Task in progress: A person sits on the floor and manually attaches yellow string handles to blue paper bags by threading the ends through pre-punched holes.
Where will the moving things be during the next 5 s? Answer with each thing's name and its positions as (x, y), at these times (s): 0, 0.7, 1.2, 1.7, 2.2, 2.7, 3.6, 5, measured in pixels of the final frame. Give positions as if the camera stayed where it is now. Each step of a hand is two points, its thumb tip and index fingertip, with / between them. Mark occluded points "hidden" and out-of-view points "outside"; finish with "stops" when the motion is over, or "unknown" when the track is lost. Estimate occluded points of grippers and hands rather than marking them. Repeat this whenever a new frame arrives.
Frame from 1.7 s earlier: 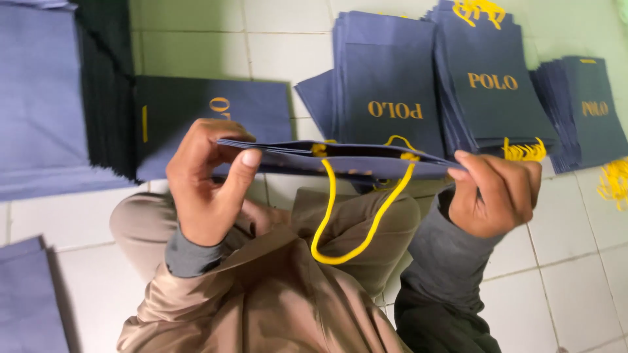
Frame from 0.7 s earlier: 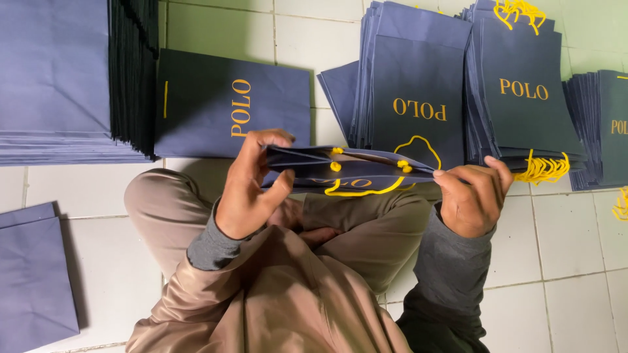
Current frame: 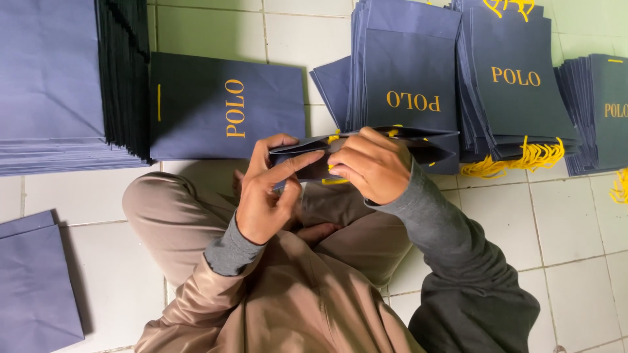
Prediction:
blue POLO paper bag with yellow handles: (353, 157) (349, 157) (342, 160) (330, 160) (337, 168) (337, 168) (336, 187) (236, 110)
left hand: (288, 177)/(318, 155) (280, 173)/(312, 146) (284, 179)/(317, 146) (275, 170)/(305, 133) (272, 177)/(306, 142) (272, 175)/(299, 136) (295, 168)/(321, 146) (176, 120)/(155, 102)
right hand: (332, 162)/(333, 162) (396, 158)/(386, 158) (343, 151)/(337, 155) (361, 148)/(362, 155) (394, 144)/(391, 146) (450, 126)/(485, 130) (334, 152)/(336, 154) (312, 136)/(321, 122)

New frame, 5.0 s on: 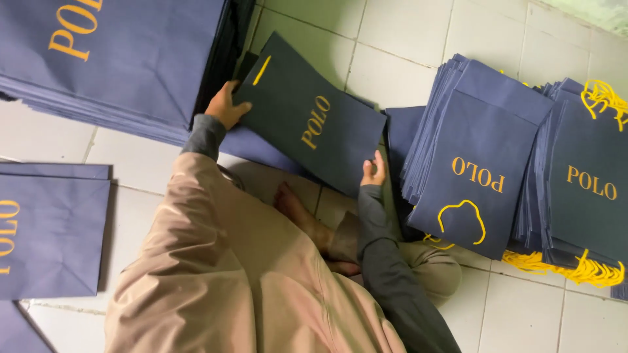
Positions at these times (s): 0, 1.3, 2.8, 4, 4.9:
blue POLO paper bag with yellow handles: (480, 160) (480, 160) (406, 243) (429, 218) (437, 231)
left hand: (251, 106)/(238, 83) (262, 120)/(251, 103) (354, 194)/(349, 186) (371, 206)/(386, 220) (349, 204)/(388, 179)
right hand: (365, 159)/(378, 148) (381, 170)/(394, 158) (505, 245)/(502, 242) (402, 207)/(403, 207) (520, 195)/(519, 185)

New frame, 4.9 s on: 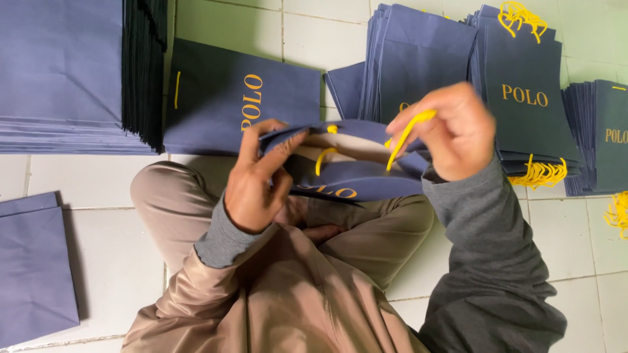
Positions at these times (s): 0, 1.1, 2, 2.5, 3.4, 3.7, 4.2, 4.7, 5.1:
blue POLO paper bag with yellow handles: (348, 165) (348, 169) (378, 145) (244, 101) (241, 109) stops
blue POLO paper bag with yellow handles: (427, 78) (427, 78) (427, 78) (427, 78) (427, 78) (427, 78) (500, 92) (370, 171) (330, 167)
left hand: (279, 170)/(305, 134) (280, 169)/(311, 140) (204, 70)/(242, 29) (170, 88)/(160, 78) (269, 103)/(263, 92) (358, 185)/(382, 160) (373, 151)/(373, 132) (277, 164)/(285, 164) (254, 148)/(255, 164)
right hand: (422, 113)/(420, 105) (394, 126)/(400, 138) (416, 97)/(409, 67) (325, 133)/(334, 118) (388, 158)/(391, 141) (426, 197)/(447, 171) (456, 166)/(472, 152) (437, 182)/(460, 155) (370, 163)/(365, 165)

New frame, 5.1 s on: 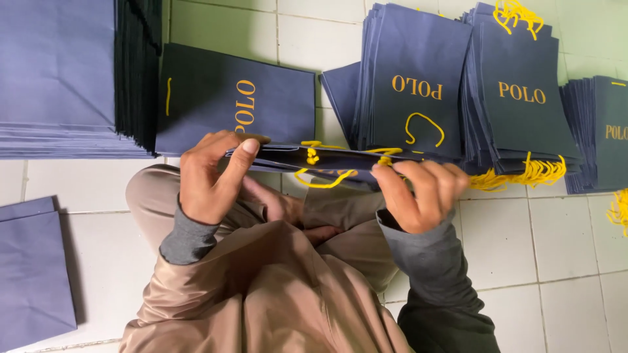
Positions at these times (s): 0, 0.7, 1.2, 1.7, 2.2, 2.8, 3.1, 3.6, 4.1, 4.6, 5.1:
blue POLO paper bag with yellow handles: (336, 165) (329, 155) (313, 153) (318, 152) (315, 160) (315, 167) (318, 171) (331, 182) (333, 176) (329, 128) (259, 120)
left hand: (257, 142)/(257, 158) (272, 173)/(298, 164) (275, 167)/(294, 142) (278, 166)/(292, 134) (293, 174)/(301, 134) (291, 172)/(301, 132) (284, 174)/(299, 135) (289, 172)/(306, 132) (291, 164)/(307, 127) (223, 81)/(246, 39) (185, 52)/(148, 8)
right hand: (375, 161)/(370, 163) (355, 182)/(358, 177) (367, 131)/(355, 133) (364, 163)/(369, 164) (360, 133)/(358, 133) (345, 150)/(342, 142) (389, 151)/(384, 155) (352, 155)/(350, 146) (375, 178)/(372, 170) (461, 135)/(447, 82) (331, 152)/(332, 143)

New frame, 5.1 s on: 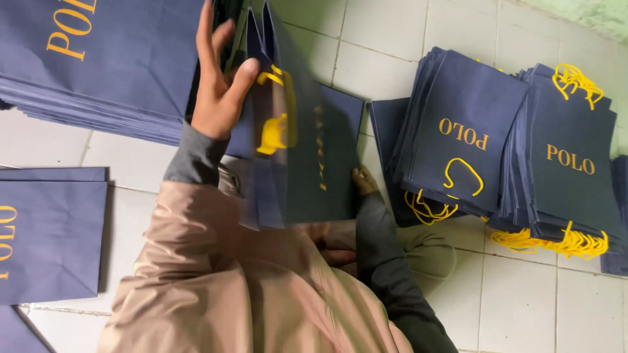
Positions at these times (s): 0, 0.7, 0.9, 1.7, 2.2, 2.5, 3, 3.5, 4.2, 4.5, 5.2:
blue POLO paper bag with yellow handles: (304, 137) (284, 111) (285, 108) (284, 111) (285, 111) (286, 113) (284, 113) (290, 113) stops
left hand: (247, 66)/(222, 23) (221, 121)/(206, 103) (225, 112)/(214, 95) (233, 105)/(216, 98) (231, 116)/(215, 96) (229, 111)/(215, 92) (221, 116)/(201, 97) (240, 121)/(239, 102) (231, 120)/(222, 107) (231, 127)/(223, 109) (266, 145)/(265, 123)
right hand: (354, 171)/(356, 162) (336, 138)/(356, 129) (337, 140)/(357, 130) (334, 142)/(355, 132) (336, 142)/(356, 133) (336, 143)/(356, 134) (332, 143)/(354, 134) (334, 143)/(355, 133) stops

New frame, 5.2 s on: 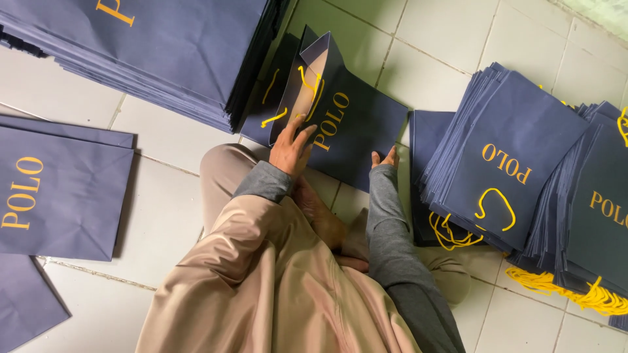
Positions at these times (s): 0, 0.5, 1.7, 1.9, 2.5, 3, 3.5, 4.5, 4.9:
blue POLO paper bag with yellow handles: (339, 118) (335, 116) (336, 116) (332, 116) (325, 117) (336, 126) stops
blue POLO paper bag with yellow handles: (508, 161) (508, 161) (508, 161) (508, 161) (508, 161) (508, 161) (509, 164) (448, 292) (438, 272)
left hand: (309, 145)/(314, 124) (290, 137)/(286, 115) (290, 108)/(277, 92) (277, 109)/(263, 90) (272, 111)/(251, 88) (426, 208)/(439, 184) (433, 199)/(442, 183) (378, 281)/(400, 239) (369, 242)/(402, 232)
right hand: (373, 152)/(396, 145) (371, 152)/(393, 144) (372, 153)/(395, 146) (372, 153)/(395, 146) (368, 152)/(388, 142) (479, 228)/(491, 221) (491, 223)/(491, 216) (522, 276)/(515, 268) (499, 281)/(490, 269)

